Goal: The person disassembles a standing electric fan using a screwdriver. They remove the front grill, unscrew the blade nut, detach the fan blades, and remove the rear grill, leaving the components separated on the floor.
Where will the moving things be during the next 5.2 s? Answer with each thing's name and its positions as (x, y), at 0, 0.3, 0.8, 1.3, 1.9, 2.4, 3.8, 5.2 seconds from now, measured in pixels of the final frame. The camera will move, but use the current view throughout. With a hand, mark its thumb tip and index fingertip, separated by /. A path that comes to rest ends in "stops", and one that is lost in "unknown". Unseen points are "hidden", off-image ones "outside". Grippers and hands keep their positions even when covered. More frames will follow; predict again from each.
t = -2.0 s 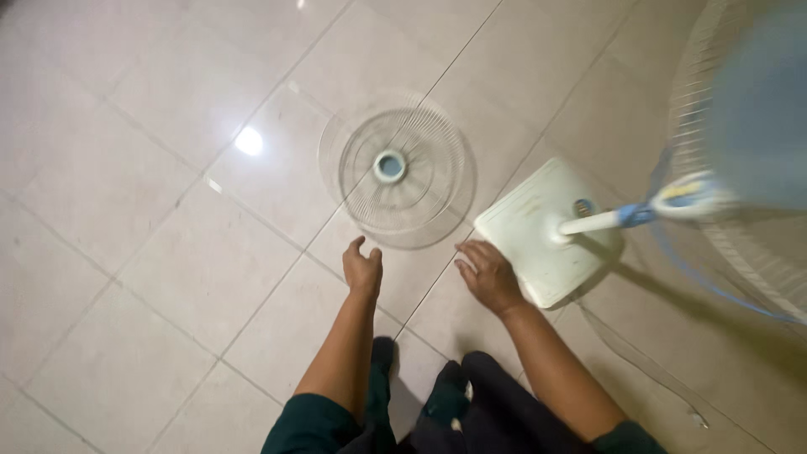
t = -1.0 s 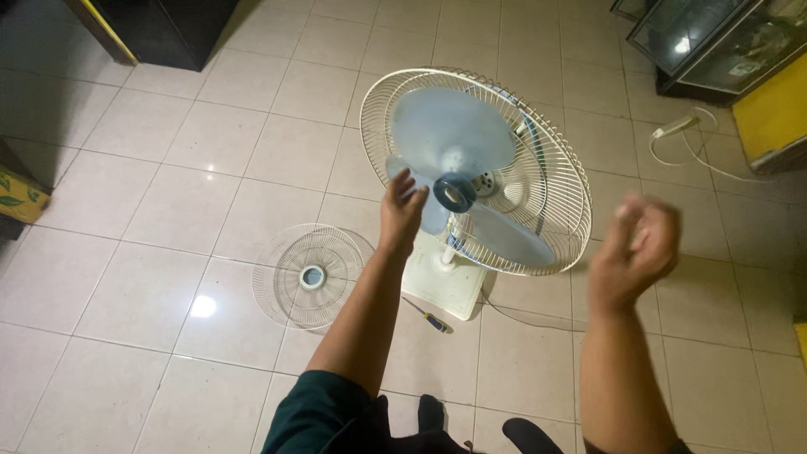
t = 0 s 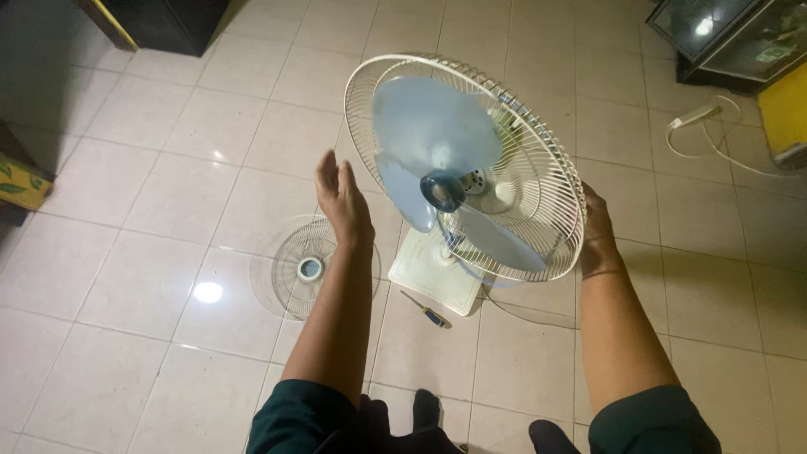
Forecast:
blue three-blade fan propeller: (445, 184) (445, 184) (445, 184) (445, 184) (445, 184) (445, 184) (452, 211) (437, 198)
white blade nut: (439, 193) (439, 193) (439, 193) (439, 193) (439, 193) (439, 193) (433, 233) hidden
thin blue grill rim ring: (492, 277) (444, 293) (475, 285) (468, 242) stops
left hand: (344, 163)/(332, 151) (357, 202)/(348, 194) (357, 192)/(347, 180) (420, 207)/(406, 192) (440, 212)/(427, 198) (388, 182)/(373, 154) (374, 220)/(384, 201) (380, 229)/(383, 215)
right hand: (568, 174)/(555, 169) (570, 194)/(560, 182) (562, 195)/(555, 184) (578, 204)/(574, 196) (458, 231)/(471, 201) (425, 234)/(425, 230) (425, 229)/(438, 233) (419, 230)/(426, 222)

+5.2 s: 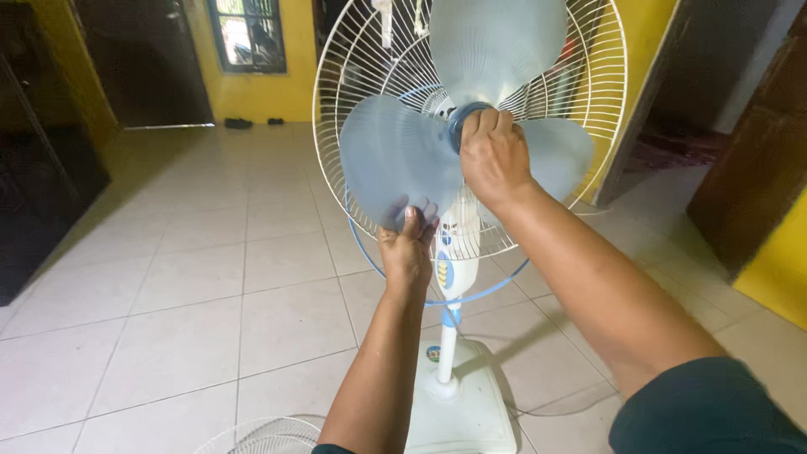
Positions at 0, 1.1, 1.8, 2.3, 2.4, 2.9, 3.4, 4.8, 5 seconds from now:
right hand: (474, 140)/(480, 121) (462, 139)/(485, 129) (471, 147)/(482, 129) (467, 148)/(489, 132) (475, 149)/(485, 133) (470, 149)/(475, 131) (465, 147)/(477, 131) (460, 151)/(481, 130) (474, 149)/(469, 128)

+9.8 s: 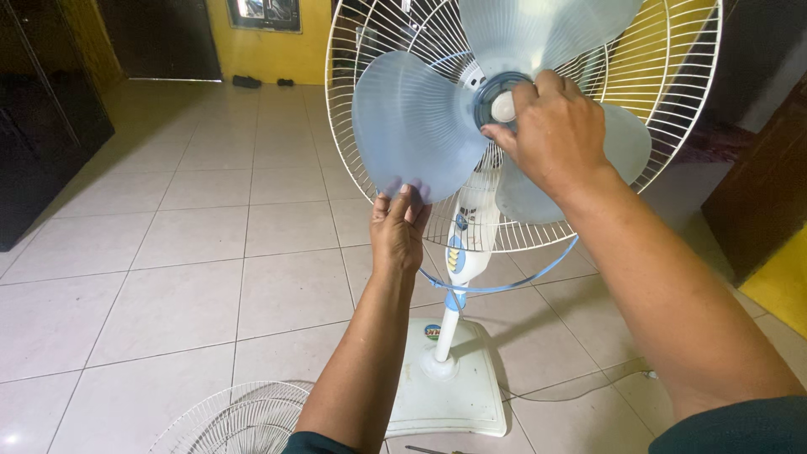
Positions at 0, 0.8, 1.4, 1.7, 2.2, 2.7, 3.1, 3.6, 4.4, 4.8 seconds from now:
blue three-blade fan propeller: (492, 102) (492, 103) (492, 102) (492, 103) (492, 99) (497, 105) (502, 106) (507, 116) (490, 111) (488, 109)
left hand: (405, 189)/(397, 183) (404, 188)/(395, 182) (403, 189)/(395, 182) (401, 188)/(394, 182) (403, 188)/(394, 181) (402, 189)/(395, 182) (406, 198)/(396, 192) (412, 211)/(401, 207) stops

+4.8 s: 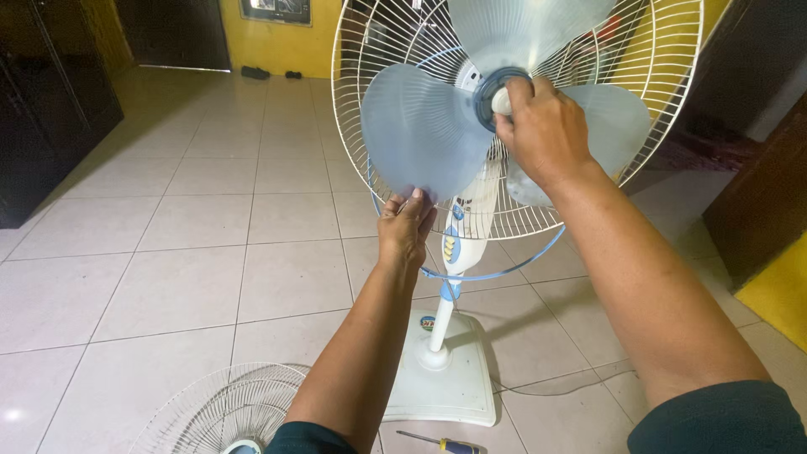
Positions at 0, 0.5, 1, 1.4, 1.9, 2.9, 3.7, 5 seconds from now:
white wire front grill: (227, 419) (227, 419) (227, 419) (227, 419) (227, 419) (227, 419) (227, 419) outside
white blade nut: (502, 101) (502, 107) (501, 108) (501, 105) (507, 104) (511, 128) outside (312, 424)
left hand: (420, 193)/(411, 191) (415, 193)/(407, 190) (416, 193)/(408, 189) (414, 192)/(407, 189) (415, 193)/(402, 186) (407, 204)/(370, 186) outside outside
right hand: (496, 119)/(518, 92) (502, 124)/(507, 97) (499, 120)/(508, 99) (499, 120)/(506, 91) (498, 123)/(518, 93) (502, 137)/(513, 116) outside/(315, 451) (334, 432)/(334, 426)

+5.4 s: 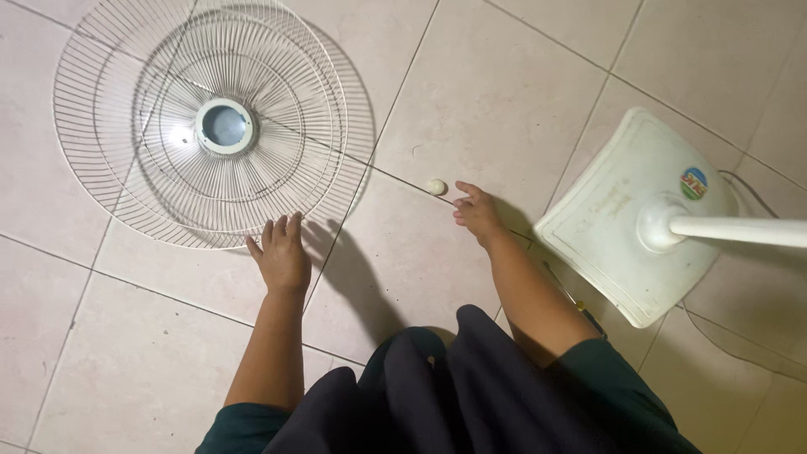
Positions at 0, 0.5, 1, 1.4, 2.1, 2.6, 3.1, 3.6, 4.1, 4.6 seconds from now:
left hand: (292, 243)/(296, 215) (410, 232)/(422, 202) unknown
right hand: (458, 202)/(457, 186) (579, 255)/(578, 231) unknown

